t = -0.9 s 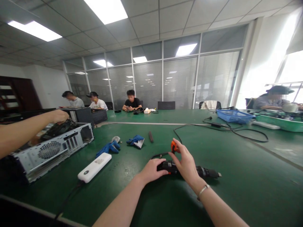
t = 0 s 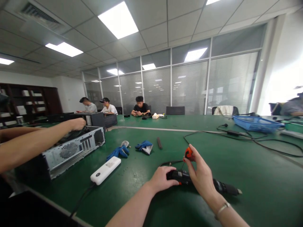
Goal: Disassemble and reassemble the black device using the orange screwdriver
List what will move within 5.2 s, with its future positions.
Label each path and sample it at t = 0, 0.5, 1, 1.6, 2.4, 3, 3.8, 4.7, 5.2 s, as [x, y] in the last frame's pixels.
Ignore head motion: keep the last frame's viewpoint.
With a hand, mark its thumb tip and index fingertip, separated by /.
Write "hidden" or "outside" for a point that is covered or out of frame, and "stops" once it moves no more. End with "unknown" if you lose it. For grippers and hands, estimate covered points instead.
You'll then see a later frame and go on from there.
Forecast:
orange and black screwdriver: [188, 156] [179, 161] [175, 161] [172, 156] [175, 156] [174, 156] [173, 158] [173, 160] [178, 156]
black corded device body: [201, 183] [205, 186] [205, 185] [204, 182] [204, 180] [205, 181] [205, 182] [207, 185] [207, 185]
black plastic casing cover: [187, 177] [203, 183] [201, 181] [199, 178] [199, 176] [199, 178] [196, 178] [199, 181] [201, 181]
left hand: [180, 186]/[178, 171] [184, 188]/[181, 175] [181, 185]/[180, 178] [178, 179]/[179, 178] [180, 180]/[181, 177] [180, 181]/[181, 177] [179, 181]/[181, 179] [181, 184]/[182, 178] [182, 185]/[182, 177]
right hand: [187, 159]/[190, 146] [179, 166]/[178, 152] [175, 165]/[173, 151] [174, 161]/[170, 146] [176, 161]/[173, 146] [176, 161]/[173, 147] [175, 162]/[172, 147] [173, 163]/[172, 149] [178, 162]/[181, 148]

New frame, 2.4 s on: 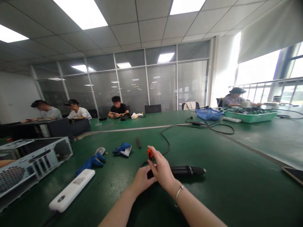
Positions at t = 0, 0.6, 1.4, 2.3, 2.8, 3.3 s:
orange and black screwdriver: [151, 156] [150, 156] [149, 158] [149, 160] [153, 155] [170, 202]
left hand: [158, 178]/[158, 175] [158, 179]/[158, 175] [157, 179]/[159, 176] [158, 181]/[160, 175] [159, 182]/[159, 174] [159, 181]/[158, 167]
right hand: [152, 161]/[149, 147] [152, 161]/[148, 147] [151, 162]/[147, 148] [149, 164]/[147, 150] [153, 162]/[155, 147] [169, 206]/[155, 199]

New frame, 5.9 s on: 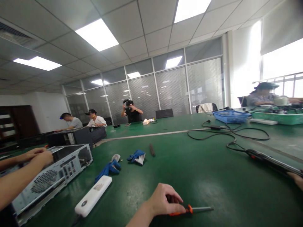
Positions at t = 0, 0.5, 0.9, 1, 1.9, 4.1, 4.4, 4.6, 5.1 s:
black corded device body: hidden hidden [280, 167] [280, 167] [280, 167] [262, 167] [234, 164] [220, 164] [185, 178]
black plastic casing cover: hidden hidden [245, 157] [237, 162] hidden [187, 196] stops
left hand: [188, 214]/[184, 204] outside/[188, 214] [187, 208]/[185, 204] [183, 197]/[182, 198] [165, 174]/[167, 174] [174, 208]/[172, 192] [173, 204]/[172, 191] stops

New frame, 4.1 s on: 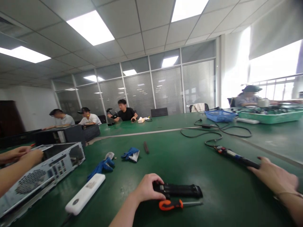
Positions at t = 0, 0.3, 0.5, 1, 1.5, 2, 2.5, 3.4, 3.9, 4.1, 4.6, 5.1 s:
black corded device body: [244, 161] [221, 159] [208, 159] [177, 173] [178, 173] [178, 173] [178, 173] [177, 174] [175, 174] stops
black plastic casing cover: [178, 190] [177, 189] [177, 188] [176, 188] [177, 188] [177, 186] [173, 169] [171, 171] [170, 171] stops
left hand: [166, 201]/[164, 187] [164, 198]/[164, 186] [165, 198]/[164, 185] [165, 197]/[165, 186] [166, 199]/[166, 187] [165, 195]/[165, 181] [160, 174]/[162, 165] [155, 176]/[161, 167] [158, 177]/[161, 166] [157, 179]/[159, 166] [159, 178]/[160, 167] [157, 185]/[158, 166]
right hand: [250, 161]/[256, 156] [228, 163]/[231, 152] [217, 165]/[215, 152] [188, 179]/[181, 161] [190, 171]/[187, 160] [196, 197]/[185, 182] [186, 173]/[179, 165] [184, 177]/[177, 169] [184, 175]/[177, 167] [185, 175]/[178, 167] [184, 176]/[178, 169] [183, 177]/[178, 169]

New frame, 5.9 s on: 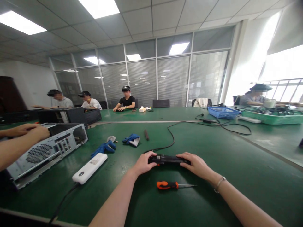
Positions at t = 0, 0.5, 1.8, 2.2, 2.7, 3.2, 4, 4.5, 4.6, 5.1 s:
orange and black screwdriver: [175, 185] [171, 185] [164, 153] [165, 154] [166, 154] [166, 152] stops
left hand: [156, 165]/[158, 156] [160, 168]/[162, 159] [161, 167]/[163, 158] [161, 168]/[163, 157] [161, 169]/[162, 157] [161, 169]/[162, 158] [161, 167]/[162, 157] [161, 166]/[163, 156] stops
right hand: [181, 163]/[176, 157] [173, 182]/[168, 169] [166, 156]/[161, 145] [167, 156]/[164, 143] [169, 157]/[164, 147] [168, 156]/[165, 145] stops

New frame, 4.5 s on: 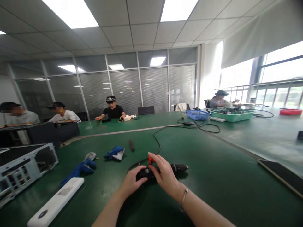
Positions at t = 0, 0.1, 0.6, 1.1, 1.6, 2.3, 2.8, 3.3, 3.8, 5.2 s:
orange and black screwdriver: [151, 162] [151, 162] [151, 162] [151, 162] [152, 166] [150, 167] [154, 161] [160, 156] [154, 156] [153, 158]
black corded device body: [162, 171] [162, 172] [162, 170] [163, 173] [167, 178] [167, 179] [167, 177] stops
black plastic casing cover: [152, 171] [152, 171] [153, 170] [153, 173] [156, 178] [155, 178] [158, 176] [160, 178] [157, 177] [157, 175]
left hand: [147, 180]/[148, 169] [146, 180]/[148, 168] [146, 179]/[148, 168] [147, 186]/[148, 173] [150, 189]/[150, 176] [151, 190]/[150, 178] [150, 187]/[150, 176] [150, 189]/[150, 176] [150, 188]/[153, 173] [151, 188]/[151, 173]
right hand: [154, 167]/[148, 155] [153, 167]/[149, 153] [152, 167]/[149, 155] [153, 168]/[151, 153] [153, 169]/[150, 156] [151, 171]/[149, 157] [154, 166]/[154, 151] [158, 159]/[164, 144] [152, 160]/[154, 147] [151, 161]/[152, 147]

